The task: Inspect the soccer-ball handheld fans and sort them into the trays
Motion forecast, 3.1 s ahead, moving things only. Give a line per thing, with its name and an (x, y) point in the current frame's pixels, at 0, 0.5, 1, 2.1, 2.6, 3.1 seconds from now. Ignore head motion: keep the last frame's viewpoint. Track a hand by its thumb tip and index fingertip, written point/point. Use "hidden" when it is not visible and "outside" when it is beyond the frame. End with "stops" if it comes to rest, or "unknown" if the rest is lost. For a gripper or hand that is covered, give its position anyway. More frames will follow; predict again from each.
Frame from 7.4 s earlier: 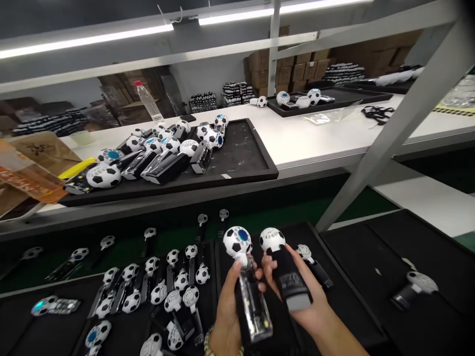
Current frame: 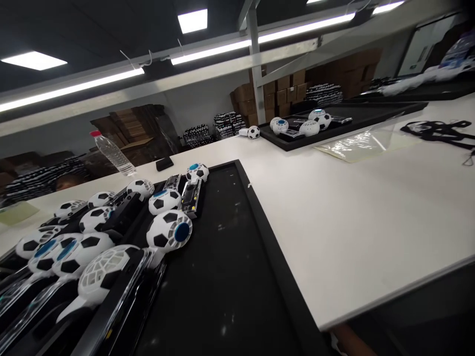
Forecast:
soccer-ball handheld fan: hidden hidden outside outside (384, 349) (392, 352)

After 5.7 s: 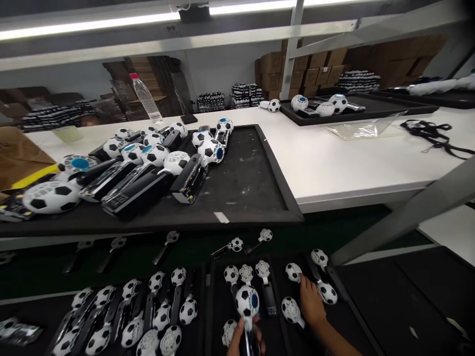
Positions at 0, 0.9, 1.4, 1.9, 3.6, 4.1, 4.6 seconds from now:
soccer-ball handheld fan: hidden (255, 346) (249, 345) (258, 314) hidden hidden hidden
soccer-ball handheld fan: (301, 284) (294, 310) (291, 318) (296, 277) hidden hidden hidden
soccer-ball handheld fan: hidden hidden hidden hidden hidden (291, 243) (282, 319)
soccer-ball handheld fan: hidden hidden hidden hidden hidden (329, 251) (349, 334)
right hand: (305, 292)/(298, 277) (296, 314)/(282, 318) (288, 324)/(284, 325) (292, 289)/(294, 281) unknown

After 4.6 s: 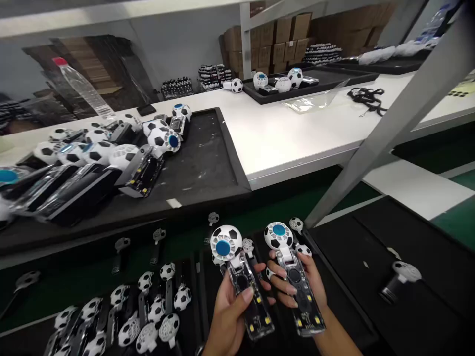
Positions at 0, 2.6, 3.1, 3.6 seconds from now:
left hand: (252, 284)/(247, 261) (271, 240)/(269, 240) unknown

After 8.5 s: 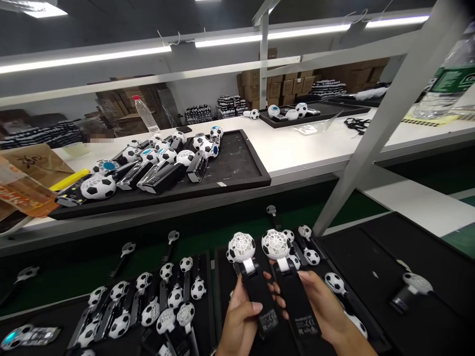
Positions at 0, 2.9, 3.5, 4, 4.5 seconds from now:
soccer-ball handheld fan: hidden (247, 272) (234, 304) (237, 315) (245, 314)
soccer-ball handheld fan: hidden (289, 269) (263, 294) (271, 300) (276, 301)
left hand: (261, 304)/(266, 274) (242, 276)/(242, 262) (227, 293)/(230, 295) (241, 336)/(228, 290) (253, 319)/(243, 300)
right hand: (295, 272)/(279, 280) (293, 263)/(281, 266) (265, 279)/(257, 280) (273, 292)/(256, 303) (279, 319)/(271, 306)

